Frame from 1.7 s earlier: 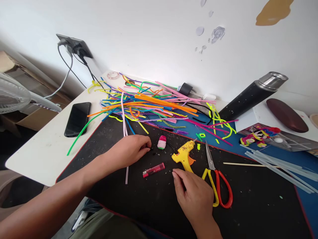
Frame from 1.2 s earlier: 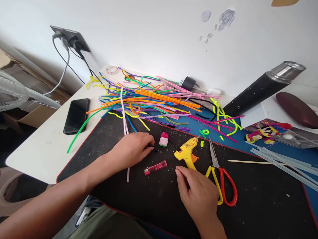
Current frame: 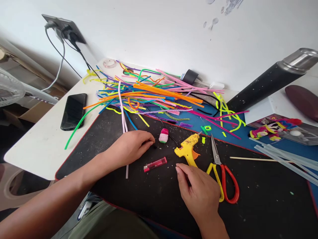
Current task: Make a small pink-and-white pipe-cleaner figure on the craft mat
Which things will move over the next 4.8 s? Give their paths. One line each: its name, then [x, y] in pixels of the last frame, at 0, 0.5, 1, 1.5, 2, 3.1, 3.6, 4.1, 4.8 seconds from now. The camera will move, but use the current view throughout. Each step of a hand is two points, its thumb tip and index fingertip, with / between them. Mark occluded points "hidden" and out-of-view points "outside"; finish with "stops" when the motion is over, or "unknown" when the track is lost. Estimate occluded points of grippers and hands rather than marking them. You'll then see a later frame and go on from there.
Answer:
red lighter: [155, 164] [155, 164] [155, 164] [155, 164] [155, 164] [156, 173] [166, 184] [167, 181] [170, 179]
left hand: [151, 142]/[154, 145] [151, 145]/[152, 146] [149, 143]/[151, 145] [152, 148]/[152, 148] [154, 149]/[154, 149] [151, 147]/[152, 148] [153, 150]/[153, 150] [153, 148]/[154, 150] [145, 144]/[144, 147]
right hand: [180, 167]/[178, 167] [180, 167]/[177, 166] [180, 167]/[177, 167] [179, 167]/[177, 167] [176, 170]/[174, 169] [157, 176]/[162, 177] [163, 181]/[168, 185] [165, 179]/[167, 182] [168, 176]/[170, 179]

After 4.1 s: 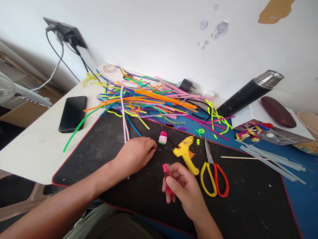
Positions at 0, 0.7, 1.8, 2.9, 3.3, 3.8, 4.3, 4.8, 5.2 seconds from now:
red lighter: [167, 179] [171, 176] [162, 160] [162, 150] [165, 147] [165, 147] [164, 147] [163, 147] [159, 150]
tiny black pipe-cleaner piece: hidden hidden hidden hidden [152, 147] [154, 148] [153, 147] [152, 146] [153, 139]
left hand: [153, 149]/[154, 151] [147, 145]/[145, 148] [147, 142]/[145, 146] [149, 148]/[148, 153] [149, 147]/[150, 148] [152, 148]/[152, 153] [151, 148]/[151, 152] [150, 147]/[149, 151] [149, 139]/[146, 143]
right hand: [166, 176]/[167, 179] [169, 173]/[170, 177] [161, 152]/[156, 158] [152, 145]/[155, 152] [157, 142]/[161, 151] [156, 144]/[160, 152] [155, 144]/[159, 152] [158, 143]/[157, 150] [157, 145]/[151, 152]

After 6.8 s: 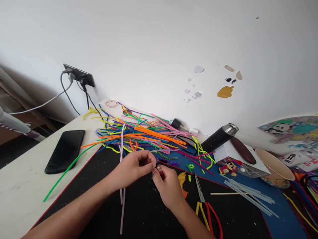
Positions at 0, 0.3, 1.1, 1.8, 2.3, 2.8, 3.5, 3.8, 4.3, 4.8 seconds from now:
red lighter: [160, 171] [159, 171] [160, 172] [160, 197] [147, 213] [144, 210] [149, 210] stops
tiny black pipe-cleaner piece: [158, 163] [157, 162] [157, 164] [156, 164] [155, 166] [154, 173] [157, 188] [157, 189] [157, 189] [156, 192]
left hand: [158, 166]/[153, 167] [158, 166]/[154, 167] [158, 167]/[153, 169] [158, 167]/[151, 169] [158, 169]/[151, 170] [155, 173]/[150, 176] [157, 189]/[152, 193] [156, 191]/[152, 194] [156, 189]/[154, 193] [154, 193]/[154, 194]
right hand: [153, 169]/[159, 180] [152, 170]/[158, 180] [153, 170]/[159, 181] [150, 196]/[151, 206] [142, 219]/[141, 214] [143, 219]/[142, 210] [161, 192]/[159, 188] [161, 192]/[157, 190] [161, 192]/[158, 195] [159, 194]/[156, 197]

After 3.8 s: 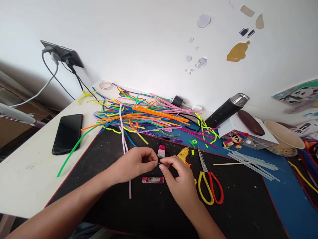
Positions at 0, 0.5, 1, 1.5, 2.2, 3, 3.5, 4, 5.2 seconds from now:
left hand: [158, 164]/[155, 167] [158, 162]/[156, 166] [156, 166]/[157, 167] [154, 167]/[154, 168] [149, 160]/[147, 163] [154, 157]/[153, 160] stops
right hand: [163, 165]/[160, 163] [163, 165]/[160, 167] [162, 166]/[159, 169] [160, 167]/[157, 169] [159, 179]/[155, 183] [156, 182]/[152, 184] stops

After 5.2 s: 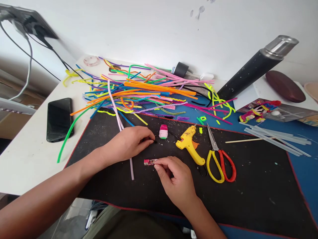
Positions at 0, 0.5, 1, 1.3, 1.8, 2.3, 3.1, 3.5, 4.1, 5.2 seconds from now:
left hand: [152, 140]/[154, 142] [152, 142]/[155, 141] [154, 141]/[156, 144] [153, 140]/[154, 144] [154, 132]/[154, 135] [156, 123]/[156, 125] [155, 124]/[155, 126] [154, 125]/[154, 127] [153, 125]/[154, 127] [154, 129]/[154, 128]
right hand: [157, 164]/[153, 167] [157, 164]/[153, 167] [158, 164]/[154, 167] [158, 165]/[153, 168] [177, 150]/[172, 153] [183, 121]/[179, 125] [187, 121]/[183, 123] [182, 119]/[178, 121] [176, 114]/[174, 116] [178, 115]/[175, 118]

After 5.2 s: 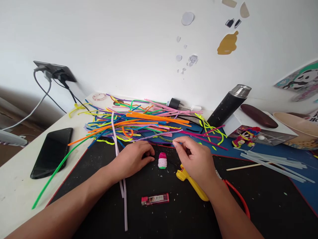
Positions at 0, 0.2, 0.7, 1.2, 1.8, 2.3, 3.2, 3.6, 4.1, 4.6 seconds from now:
left hand: [153, 157]/[153, 157] [152, 156]/[153, 154] [152, 155]/[151, 154] [154, 150]/[151, 152] [154, 148]/[152, 151] [154, 150]/[152, 152] [168, 145]/[168, 147] [170, 141]/[168, 143] stops
right hand: [176, 142]/[174, 144] [176, 142]/[174, 145] [182, 139]/[179, 141] [189, 135]/[185, 138] [190, 180]/[190, 178] [197, 179]/[197, 179] [197, 177]/[194, 183] [189, 162]/[187, 168] [185, 131]/[183, 136] [183, 140]/[181, 144]

